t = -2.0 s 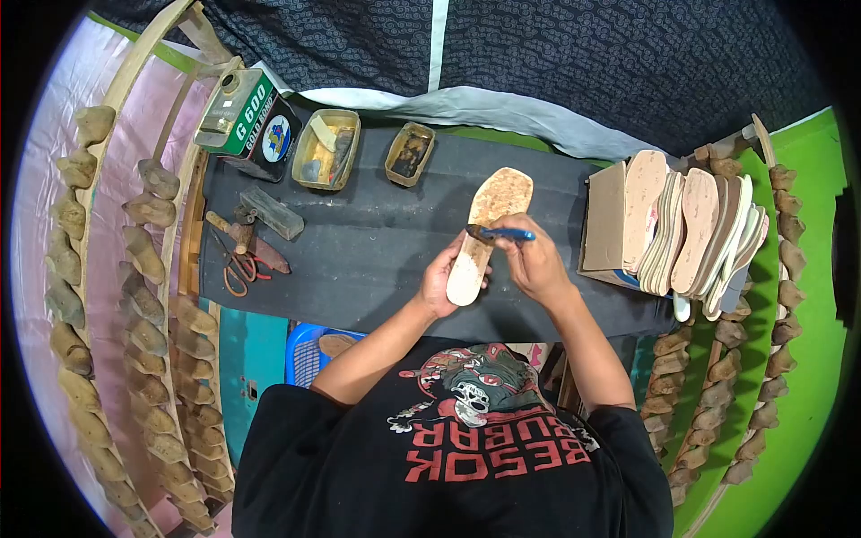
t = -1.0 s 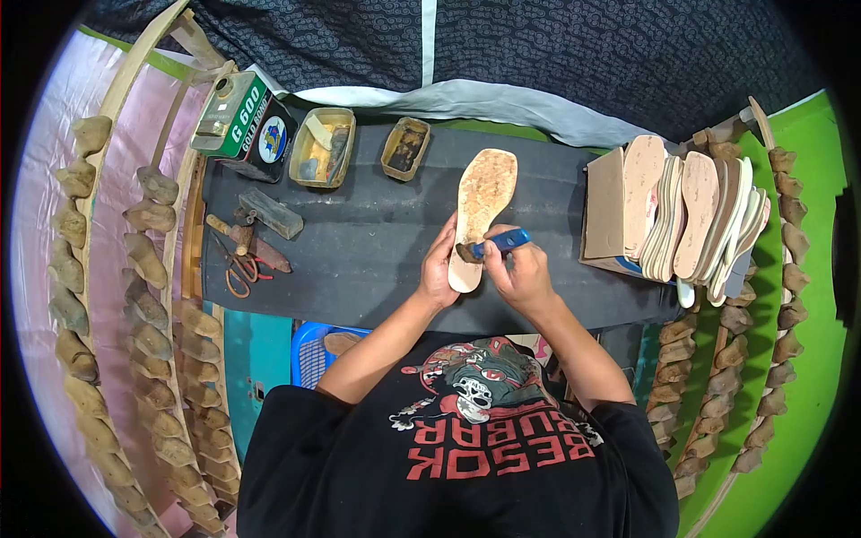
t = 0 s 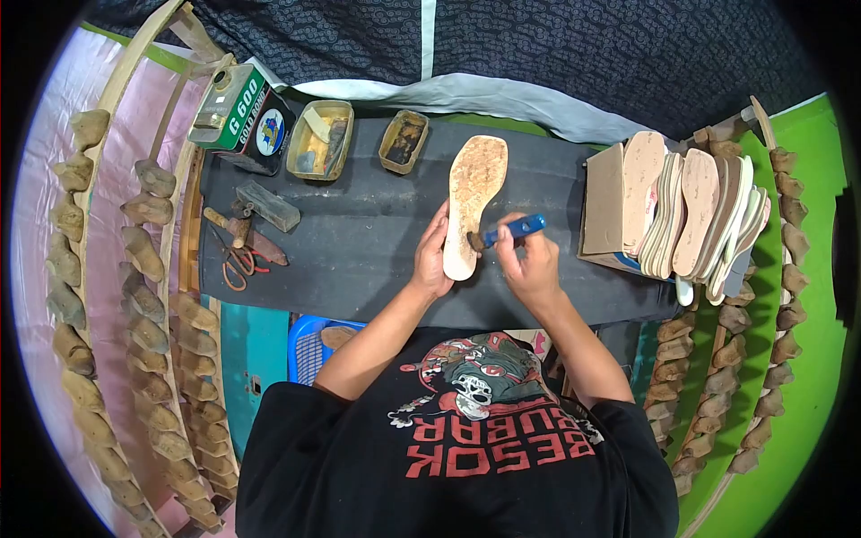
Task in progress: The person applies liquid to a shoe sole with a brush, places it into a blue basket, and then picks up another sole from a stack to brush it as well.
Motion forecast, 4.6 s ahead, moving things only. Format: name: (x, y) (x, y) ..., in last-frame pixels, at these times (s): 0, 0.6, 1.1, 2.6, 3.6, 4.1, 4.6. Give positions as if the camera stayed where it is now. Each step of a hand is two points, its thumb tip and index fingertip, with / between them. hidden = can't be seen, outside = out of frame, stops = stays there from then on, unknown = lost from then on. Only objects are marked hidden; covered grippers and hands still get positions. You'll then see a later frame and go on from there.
cream shoe sole: (471, 206) (466, 204) (463, 201) (472, 197) (484, 200) stops
blue-handled brush: (507, 231) (485, 261) (495, 251) (490, 241) (497, 241) (522, 198) (507, 226)
left hand: (442, 216)/(454, 195) (442, 215)/(454, 195) (439, 213)/(453, 192) (447, 209)/(465, 185) (457, 211)/(476, 190) (464, 220)/(478, 196) (461, 213)/(481, 194)
right hand: (502, 229)/(504, 223) (477, 262)/(483, 255) (487, 253)/(493, 245) (481, 245)/(488, 235) (491, 244)/(494, 232) (517, 198)/(517, 190) (505, 226)/(502, 218)

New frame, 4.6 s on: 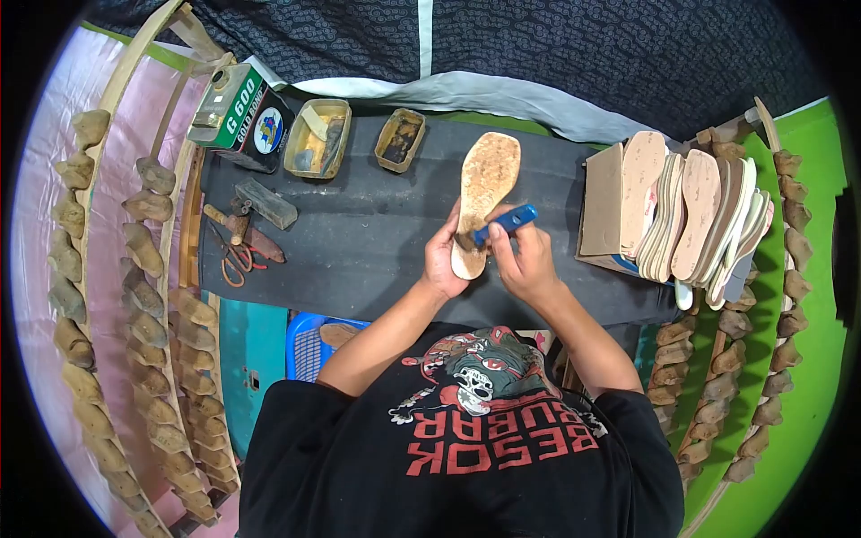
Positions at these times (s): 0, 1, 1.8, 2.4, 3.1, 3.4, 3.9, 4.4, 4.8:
cream shoe sole: (482, 202) (455, 197) (452, 191) (466, 206) (432, 283) (369, 330) (308, 381) (343, 365) (337, 342)
blue-handled brush: (498, 226) (485, 256) (458, 260) (483, 264) (469, 261) (402, 308) (331, 368) (361, 357) (355, 337)
left hand: (454, 212)/(474, 193) (432, 209)/(445, 189) (430, 209)/(444, 184) (443, 222)/(454, 194) (416, 308)/(414, 275) (370, 352)/(358, 324) (319, 395)/(306, 381) (357, 374)/(348, 369) (352, 351)/(343, 348)
right hand: (495, 227)/(493, 218) (479, 260)/(483, 252) (453, 258)/(460, 247) (475, 270)/(478, 256) (455, 253)/(444, 238) (397, 327)/(372, 290) (335, 382)/(313, 365) (361, 367)/(358, 361) (350, 346)/(351, 341)

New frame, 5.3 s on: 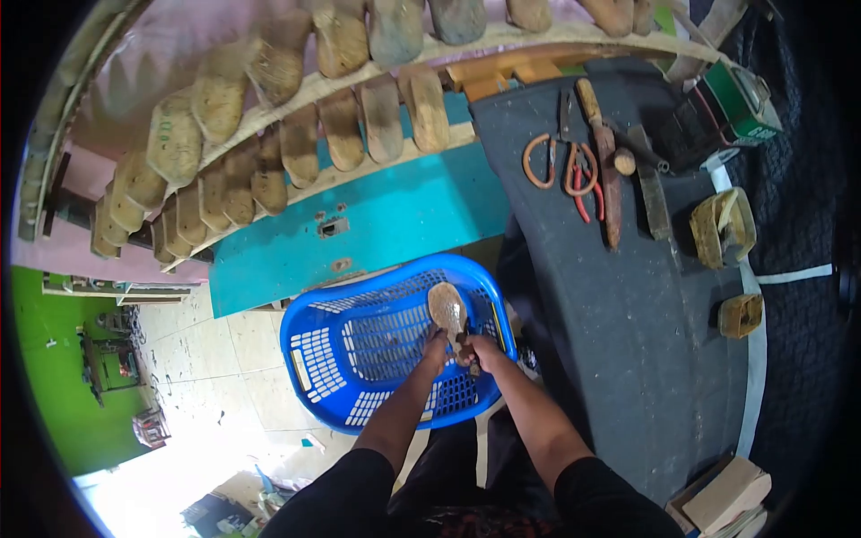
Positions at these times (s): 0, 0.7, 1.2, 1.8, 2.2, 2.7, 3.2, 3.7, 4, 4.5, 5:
blue-handled brush: (471, 355) (486, 367) (559, 411) (675, 473) (705, 436) (756, 393) (753, 348) stops
left hand: (443, 328)/(442, 323) (432, 343)/(435, 337) (518, 374)/(523, 376) (671, 445)/(670, 442) (675, 438)/(672, 422) (740, 398)/(738, 385) (750, 373)/(744, 358) (743, 469)/(742, 461) (722, 529)/(730, 513) (717, 531)/(729, 517) (730, 526)/(736, 514)
right hand: (463, 340)/(462, 342) (484, 349)/(476, 346) (555, 412)/(550, 411) (691, 470)/(677, 461) (712, 431)/(708, 427) (758, 393)/(758, 387) (752, 352)/(754, 348) (752, 467)/(757, 463) unknown

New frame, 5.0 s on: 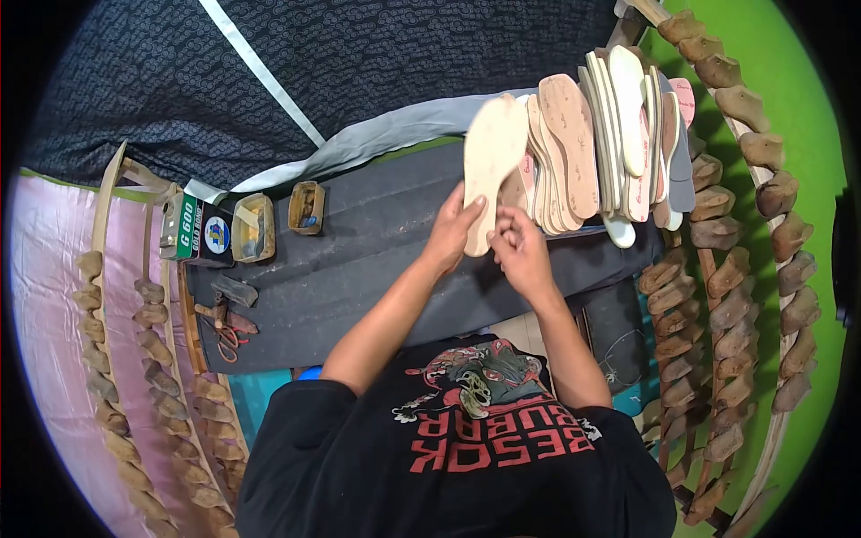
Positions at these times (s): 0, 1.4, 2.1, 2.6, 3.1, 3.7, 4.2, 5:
cream shoe sole: (490, 168) (342, 283) (329, 283) (322, 287) (325, 283) stops
left hand: (482, 198)/(485, 179) (322, 295)/(343, 290) (310, 298)/(329, 292) (305, 301)/(322, 293) (305, 297)/(324, 290) (301, 292)/(319, 285) stops
right hand: (487, 234)/(493, 210) (316, 235)/(317, 208) (308, 216)/(308, 207) (311, 217)/(312, 208) (312, 218)/(312, 208) (313, 219)/(314, 210) stops

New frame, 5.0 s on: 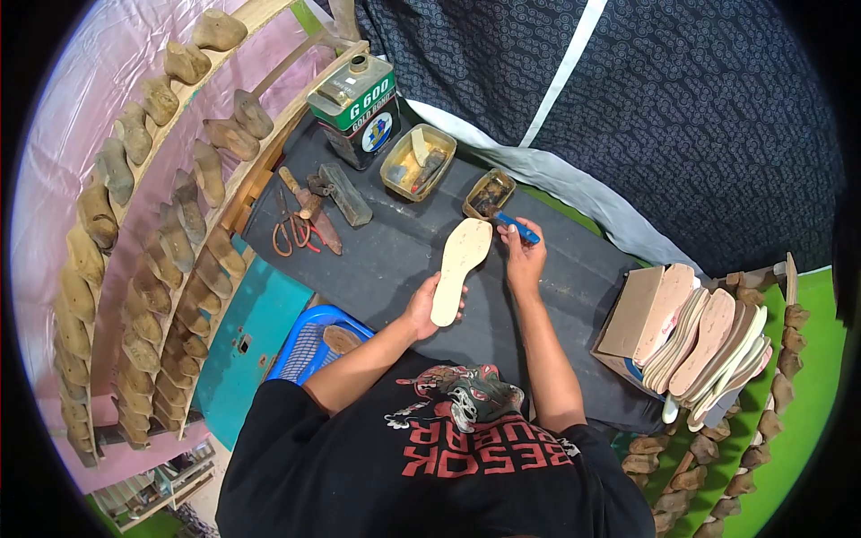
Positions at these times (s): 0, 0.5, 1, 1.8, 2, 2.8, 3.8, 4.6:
blue-handled brush: (511, 225) (521, 220) (559, 242) (586, 277) (578, 285) (578, 282) (577, 301) (591, 283)
cream shoe sole: (457, 269) (460, 269) (486, 284) (521, 297) (520, 295) (521, 295) (520, 293) (524, 300)
left hand: (439, 273)/(462, 277) (440, 273)/(462, 278) (468, 287)/(489, 294) (500, 299)/(519, 310) (499, 300)/(518, 310) (498, 299)/(516, 308) (497, 298)/(518, 309) (501, 303)/(524, 316)
right hand: (513, 226)/(516, 220) (534, 216)/(527, 222) (573, 242)/(564, 243) (586, 281)/(591, 274) (575, 291)/(583, 280) (577, 289)/(582, 278) (573, 307)/(581, 300) (589, 287)/(595, 282)

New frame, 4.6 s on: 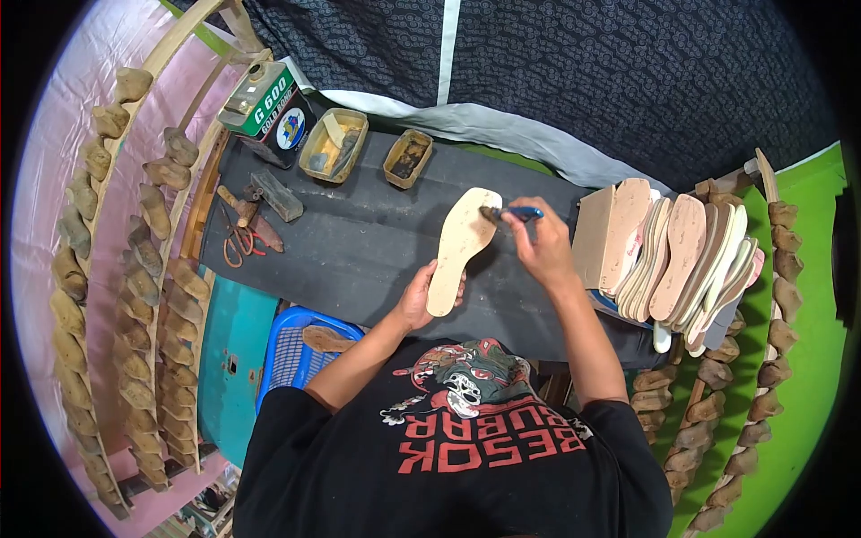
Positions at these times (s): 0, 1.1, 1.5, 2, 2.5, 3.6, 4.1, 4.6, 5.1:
blue-handled brush: (511, 213) (513, 201) (480, 234) (467, 172) (408, 149) (448, 162) (435, 211) (460, 196) (475, 185)
cream shoe sole: (457, 250) (459, 253) (453, 249) (423, 246) (377, 254) (414, 223) (423, 224) (429, 233) (436, 235)
left hand: (433, 259)/(461, 266) (433, 263)/(462, 269) (430, 260)/(457, 266) (401, 259)/(429, 262) (356, 266)/(383, 268) (389, 236)/(411, 227) (399, 233)/(421, 225) (404, 242)/(426, 233) (410, 245)/(433, 237)
right hand: (509, 217)/(515, 210) (509, 205)/(515, 197) (479, 240)/(483, 229) (464, 175)/(469, 170) (405, 148)/(413, 143) (444, 164)/(450, 160) (435, 219)/(440, 208) (458, 204)/(463, 192) (474, 188)/(479, 181)

